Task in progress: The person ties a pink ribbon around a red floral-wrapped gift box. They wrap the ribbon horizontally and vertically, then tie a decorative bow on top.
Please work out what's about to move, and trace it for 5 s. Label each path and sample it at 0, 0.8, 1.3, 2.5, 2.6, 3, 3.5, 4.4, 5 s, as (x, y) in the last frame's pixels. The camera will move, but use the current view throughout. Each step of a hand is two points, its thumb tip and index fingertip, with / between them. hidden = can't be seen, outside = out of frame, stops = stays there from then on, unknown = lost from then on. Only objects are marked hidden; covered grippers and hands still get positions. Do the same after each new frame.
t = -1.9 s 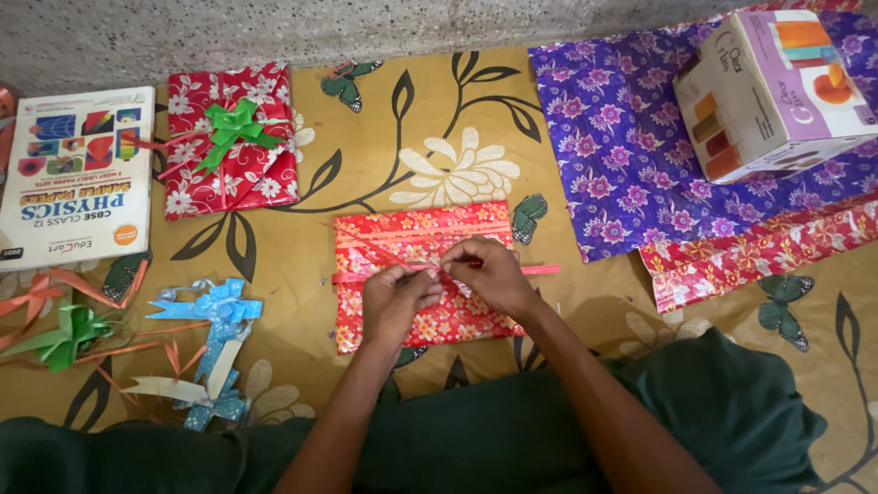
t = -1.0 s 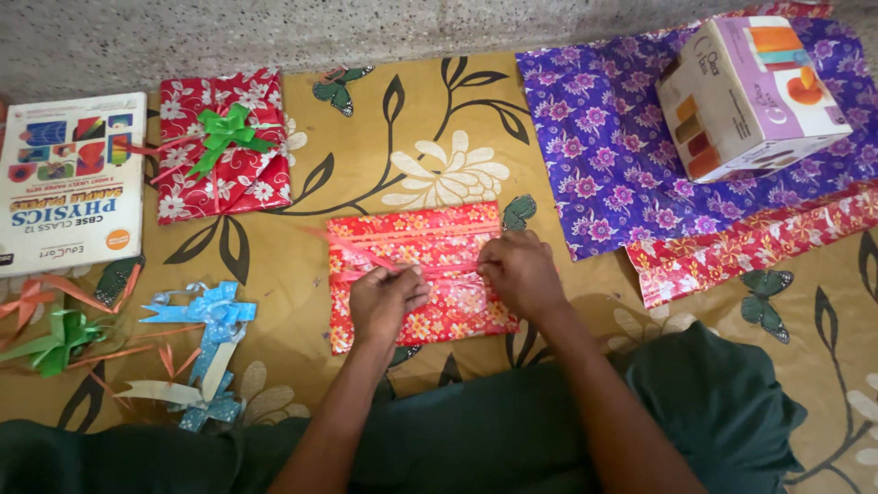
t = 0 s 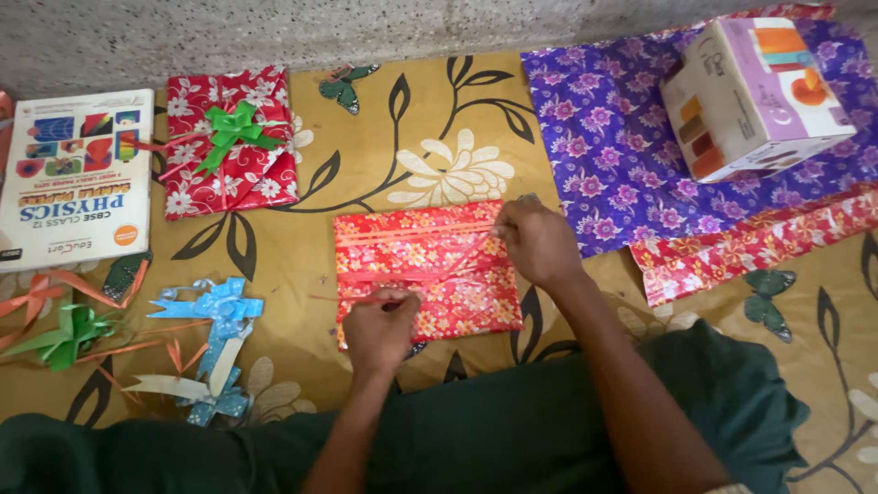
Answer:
pink ribbon: (434, 279) (406, 286) (437, 275) (441, 278) (440, 280) (432, 279) stops
left hand: (415, 293)/(410, 296) (431, 334)/(433, 326) (409, 334)/(406, 318) (437, 353)/(440, 358) (440, 348)/(442, 359) (442, 351)/(447, 356) (439, 352)/(445, 358) (431, 355)/(444, 355) (426, 355)/(435, 353)
right hand: (497, 230)/(505, 228) (386, 257)/(386, 247) (478, 203)/(482, 199) (437, 219)/(439, 214) (437, 221)/(434, 218) (414, 221)/(414, 216) (418, 220)/(421, 215) (407, 224)/(411, 213) (420, 210)/(420, 206)

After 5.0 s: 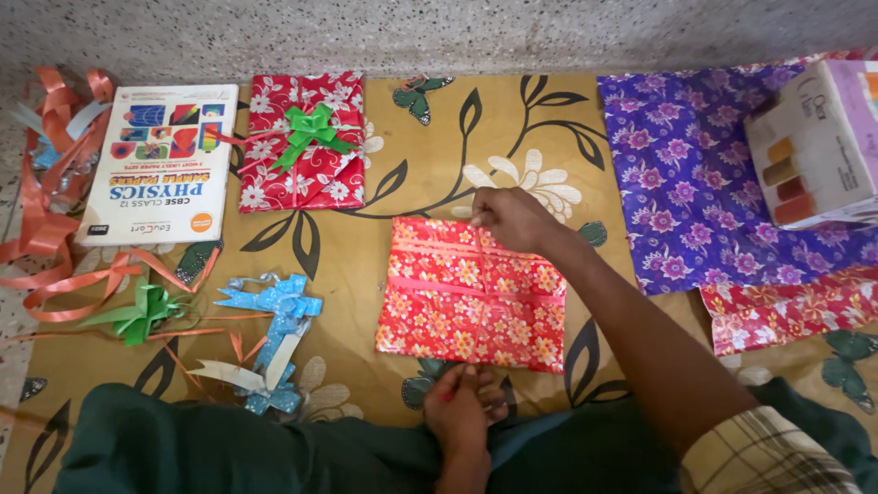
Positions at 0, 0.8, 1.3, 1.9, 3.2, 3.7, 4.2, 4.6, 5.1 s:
red floral-wrapped gift with yellow flowers: (473, 294) (413, 297) (492, 336) (497, 336) (500, 307) (499, 306) (500, 305) (504, 313) (504, 313)
pink ribbon: (481, 292) (422, 298) (496, 333) (497, 333) (500, 306) (501, 305) (502, 304) (506, 312) (504, 313)
left hand: (470, 365)/(478, 364) (369, 285)/(373, 264) (420, 304)/(429, 294) (458, 324)/(458, 311) (464, 300)/(462, 290) (462, 297)/(457, 286) (463, 299)/(460, 290) (472, 309)/(473, 300) (476, 315)/(478, 310)
right hand: (479, 219)/(480, 215) (552, 294)/(542, 315) (589, 365)/(582, 347) (540, 336)/(538, 314) (537, 310)/(535, 304) (539, 313)/(537, 306) (537, 313)/(538, 307) (532, 318)/(533, 312) (523, 325)/(522, 320)

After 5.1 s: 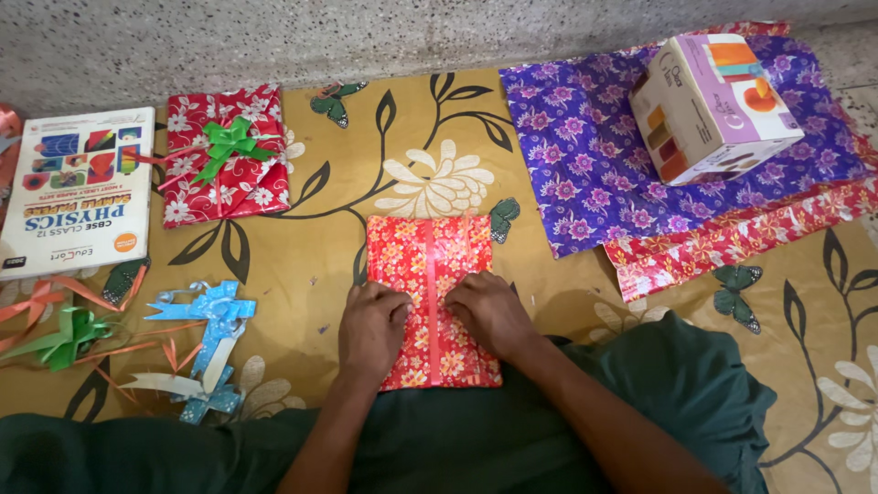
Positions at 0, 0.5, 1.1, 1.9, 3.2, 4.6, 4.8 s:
red floral-wrapped gift with yellow flowers: (432, 301) (433, 301) (433, 299) (438, 281) (437, 287) stops
pink ribbon: (432, 301) (433, 301) (433, 298) (439, 281) (440, 289) stops
left hand: (406, 306)/(408, 301) (410, 308)/(416, 302) (398, 295)/(403, 287) (335, 267)/(335, 261) (353, 307)/(353, 309) (363, 297)/(364, 303) (363, 294)/(363, 298)
right hand: (451, 310)/(449, 304) (452, 309)/(451, 304) (468, 288)/(465, 285) (535, 244)/(536, 242) (515, 273)/(515, 275) (514, 280)/(511, 280) (516, 278)/(512, 282)

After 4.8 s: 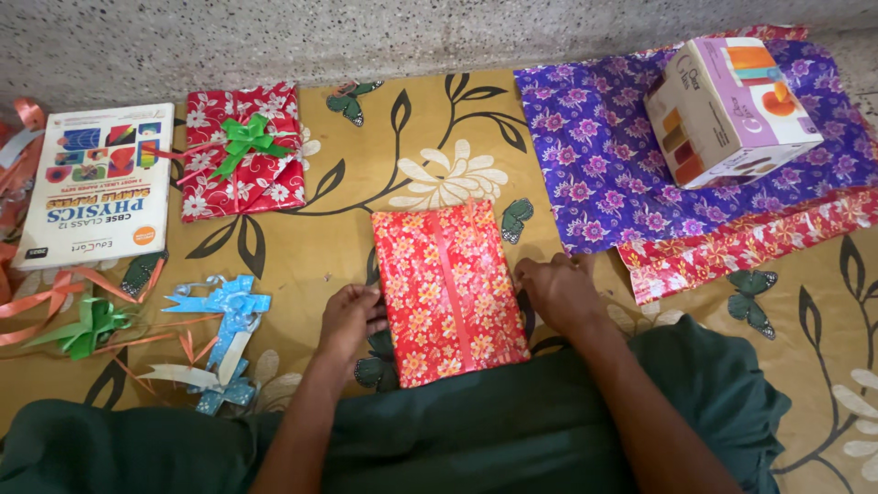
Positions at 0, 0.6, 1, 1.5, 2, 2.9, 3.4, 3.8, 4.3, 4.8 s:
red floral-wrapped gift with yellow flowers: (449, 291) (449, 293) (446, 297) (448, 298) (448, 300) (469, 278) (480, 273) (488, 277) (517, 288) (481, 237)
pink ribbon: (453, 294) (454, 294) (452, 298) (455, 300) (455, 301) (473, 281) (484, 276) (494, 279) (519, 282) (484, 268)
left hand: (375, 291)/(375, 295) (370, 288)/(370, 291) (371, 295)/(358, 288) (375, 302)/(376, 298) (381, 302)/(381, 295) (381, 275)/(375, 269) (389, 273)/(360, 259) (402, 281)/(374, 264) (418, 290)/(399, 270) (394, 274)/(360, 250)
right hand: (528, 278)/(524, 282) (516, 283)/(526, 285) (515, 276)/(522, 272) (514, 264)/(525, 264) (515, 264)/(518, 266) (541, 241)/(533, 247) (560, 231)/(551, 237) (572, 229)/(559, 234) (576, 231)/(566, 215) (568, 229)/(560, 237)

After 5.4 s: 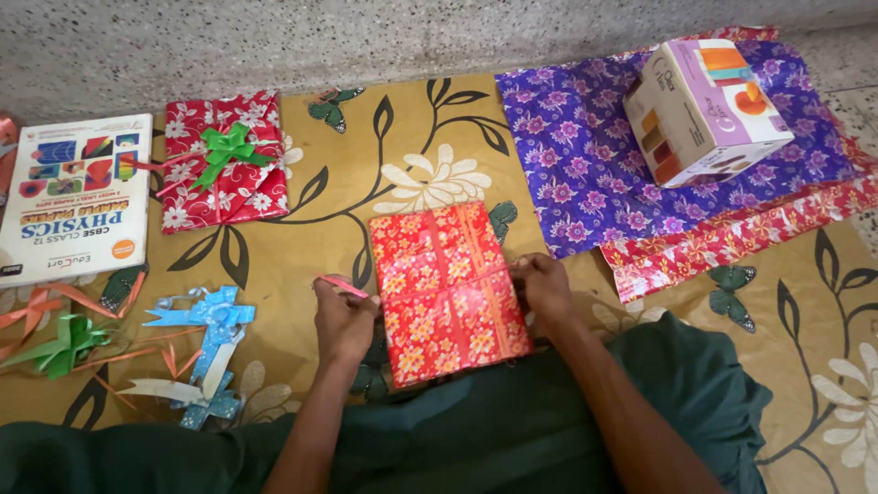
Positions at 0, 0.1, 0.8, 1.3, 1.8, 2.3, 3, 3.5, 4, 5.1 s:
red floral-wrapped gift with yellow flowers: (447, 291) (445, 290) (446, 292) (445, 293) (444, 291) (446, 291) (447, 293) (444, 293) (441, 291) (410, 293)
pink ribbon: (446, 288) (444, 291) (448, 292) (446, 294) (446, 286) (487, 268) (462, 285) (462, 282) (460, 275) (428, 275)
left hand: (376, 299)/(346, 287) (373, 300)/(347, 285) (383, 289)/(369, 270) (393, 280)/(381, 261) (426, 268)/(421, 242) (491, 284)/(492, 244) (446, 289)/(452, 281) (460, 303)/(455, 295) (462, 291)/(457, 286) (375, 262)/(380, 259)
right hand: (516, 266)/(515, 267) (520, 261)/(518, 266) (522, 251)/(516, 256) (477, 283)/(477, 283) (461, 305)/(466, 301) (468, 294)/(462, 281) (464, 292)/(469, 293) (465, 290)/(468, 288) (465, 284)/(466, 279) (494, 258)/(493, 259)

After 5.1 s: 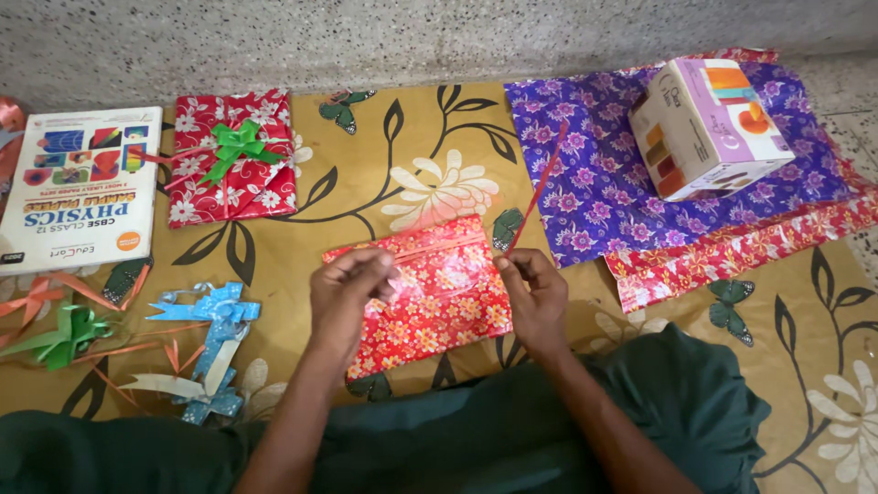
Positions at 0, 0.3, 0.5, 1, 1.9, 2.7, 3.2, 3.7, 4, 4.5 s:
left hand: (386, 261)/(391, 258) (422, 267)/(426, 260) (440, 279)/(440, 272) (447, 285)/(444, 283) (437, 272)/(441, 280) (442, 284)/(443, 287) (445, 293)/(446, 291) (448, 294)/(450, 291) (410, 276)/(407, 282) (402, 291)/(390, 290)
right hand: (502, 261)/(501, 263) (474, 281)/(473, 273) (467, 284)/(468, 276) (456, 288)/(458, 279) (468, 300)/(462, 289) (467, 282)/(456, 270) (459, 283)/(439, 272) (460, 284)/(460, 272) (491, 262)/(500, 244) (501, 268)/(514, 252)

